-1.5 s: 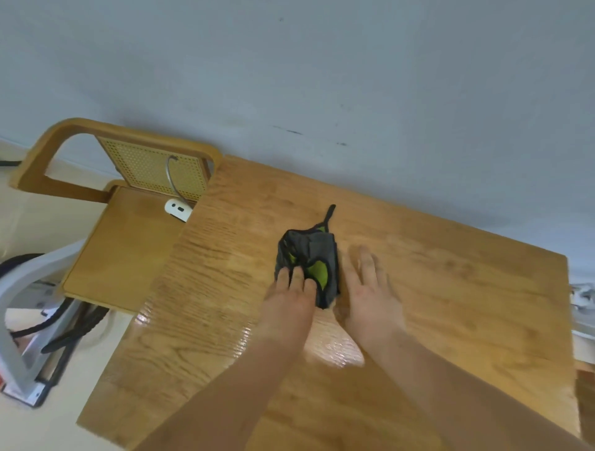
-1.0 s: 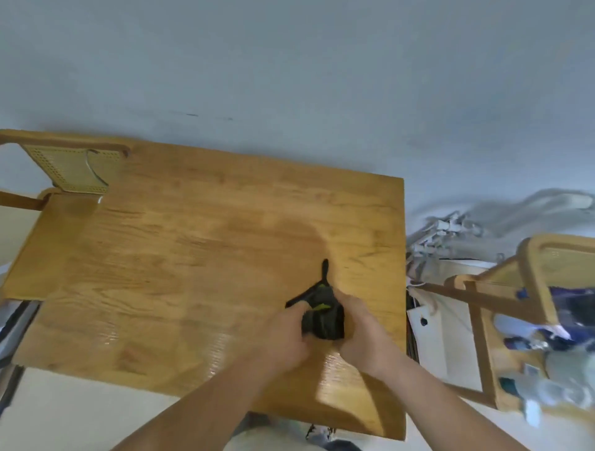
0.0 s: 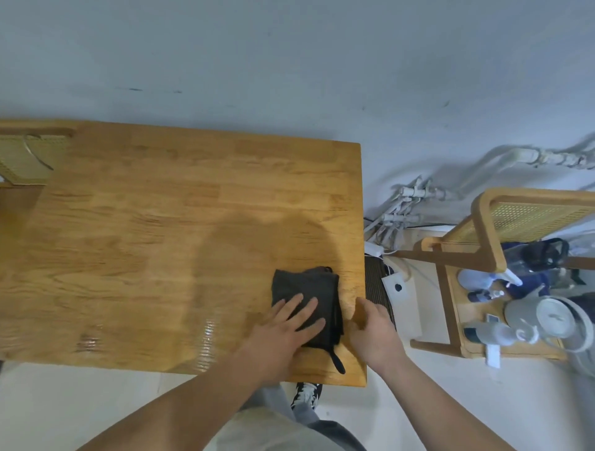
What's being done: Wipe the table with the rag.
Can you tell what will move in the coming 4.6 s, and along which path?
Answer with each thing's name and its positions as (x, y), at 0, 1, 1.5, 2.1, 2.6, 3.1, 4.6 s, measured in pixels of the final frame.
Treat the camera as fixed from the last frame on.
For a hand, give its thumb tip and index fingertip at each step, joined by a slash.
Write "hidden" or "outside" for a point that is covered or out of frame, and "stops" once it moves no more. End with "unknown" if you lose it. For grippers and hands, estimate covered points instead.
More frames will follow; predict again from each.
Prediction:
dark gray and green rag: (307, 305) (321, 332) (166, 334) (23, 316) (22, 285) (66, 243) (51, 176)
left hand: (300, 346)/(327, 316) (319, 369)/(336, 346) (186, 373)/(184, 344) (27, 360)/(27, 338) (11, 329)/(19, 306) (73, 273)/(77, 254) (47, 206)/(52, 194)
right hand: (349, 322)/(356, 303) (373, 338)/(363, 330) (272, 325)/(267, 316) (113, 297)/(120, 278) (115, 280)/(124, 248) (147, 260)/(169, 231) (118, 187)/(135, 134)

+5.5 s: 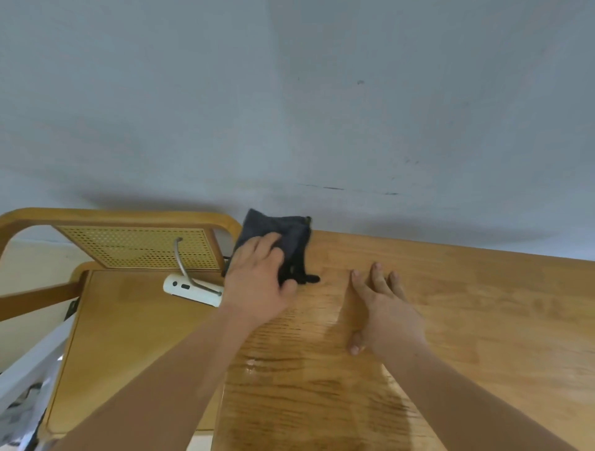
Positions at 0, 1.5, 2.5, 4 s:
dark gray and green rag: (273, 246) (363, 256) (311, 296) (422, 263)
left hand: (289, 282)/(278, 270) (377, 289)/(373, 274) (326, 340)/(319, 325) (417, 292)/(416, 287)
right hand: (352, 346)/(357, 262) (431, 376)/(438, 299) (431, 377)/(437, 301) (509, 383)/(512, 298)

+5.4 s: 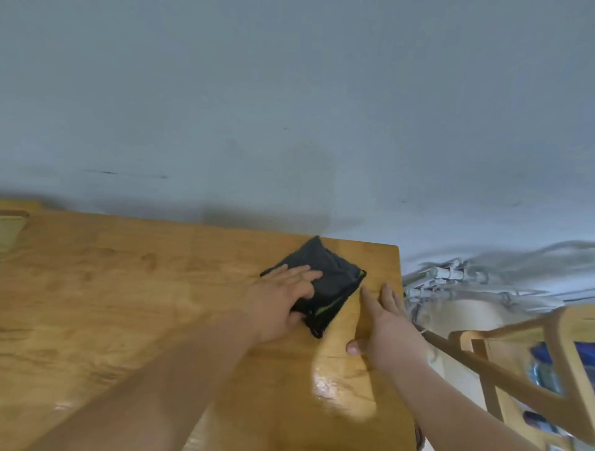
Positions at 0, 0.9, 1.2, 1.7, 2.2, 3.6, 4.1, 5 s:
dark gray and green rag: (316, 282) (335, 247) (255, 298) (246, 339) (374, 291) outside outside outside
left hand: (304, 311)/(312, 300) (330, 276)/(335, 265) (268, 341)/(271, 326) (263, 378)/(264, 360) (394, 332)/(392, 304) outside outside outside/(361, 438)
right hand: (354, 343)/(369, 277) (357, 338)/(369, 274) (354, 342)/(368, 278) (393, 374)/(389, 351) outside outside outside outside/(418, 442)

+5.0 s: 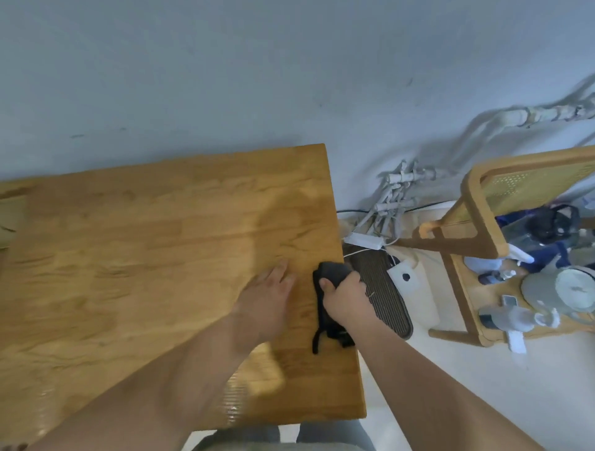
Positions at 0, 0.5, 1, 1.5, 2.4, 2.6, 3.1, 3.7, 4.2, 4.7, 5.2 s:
dark gray and green rag: (334, 300) (325, 219) (320, 163) (314, 154) (287, 153) (232, 163) (233, 163) (191, 169) (221, 164) (246, 160) (125, 176)
left hand: (285, 300)/(296, 266) (267, 224)/(269, 196) (258, 196)/(254, 164) (256, 198)/(253, 165) (256, 192)/(256, 161) (209, 185)/(210, 178) (167, 210)/(150, 179) (165, 206)/(147, 175) (167, 211)/(149, 179) (167, 206)/(150, 175) (88, 206)/(96, 187)
right hand: (323, 277)/(351, 275) (312, 197)/(339, 202) (306, 142)/(330, 149) (299, 136)/(317, 143) (264, 149)/(279, 154) (208, 160)/(225, 161) (207, 160)/(229, 156) (162, 167)/(184, 158) (196, 160)/(219, 159) (220, 154)/(242, 155) (96, 170)/(128, 167)

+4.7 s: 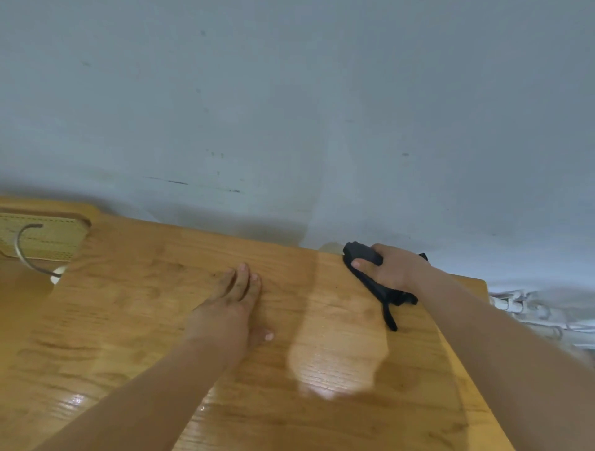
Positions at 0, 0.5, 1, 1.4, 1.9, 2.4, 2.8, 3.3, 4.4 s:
dark gray and green rag: (379, 273) (216, 247) (126, 235) (178, 239) (101, 237) (1, 348) (34, 342) outside outside
left hand: (276, 324)/(258, 267) (172, 299)/(184, 266) (71, 311)/(81, 255) (73, 310)/(80, 255) outside outside (45, 318)/(55, 308) outside/(10, 381) outside
right hand: (351, 259)/(366, 258) (185, 233)/(218, 231) (91, 227)/(131, 219) (145, 224)/(177, 230) (63, 243)/(98, 231) outside (24, 361)/(48, 334) (32, 386)/(61, 336) outside

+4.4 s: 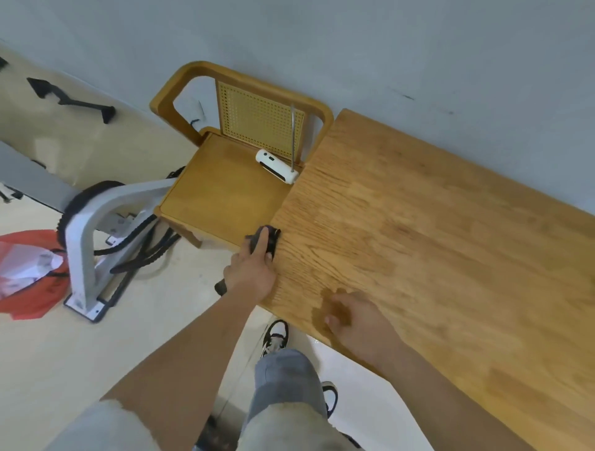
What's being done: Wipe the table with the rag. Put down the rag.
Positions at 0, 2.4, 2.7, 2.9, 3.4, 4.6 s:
dark gray and green rag: (258, 253) (410, 391) outside outside (454, 416) (161, 268)
left hand: (269, 252)/(264, 229) (410, 384)/(380, 380) outside outside (431, 395)/(426, 389) (132, 275)/(153, 249)
right hand: (328, 316)/(326, 297) outside/(550, 446) outside outside (474, 389)/(469, 397) (170, 246)/(180, 244)

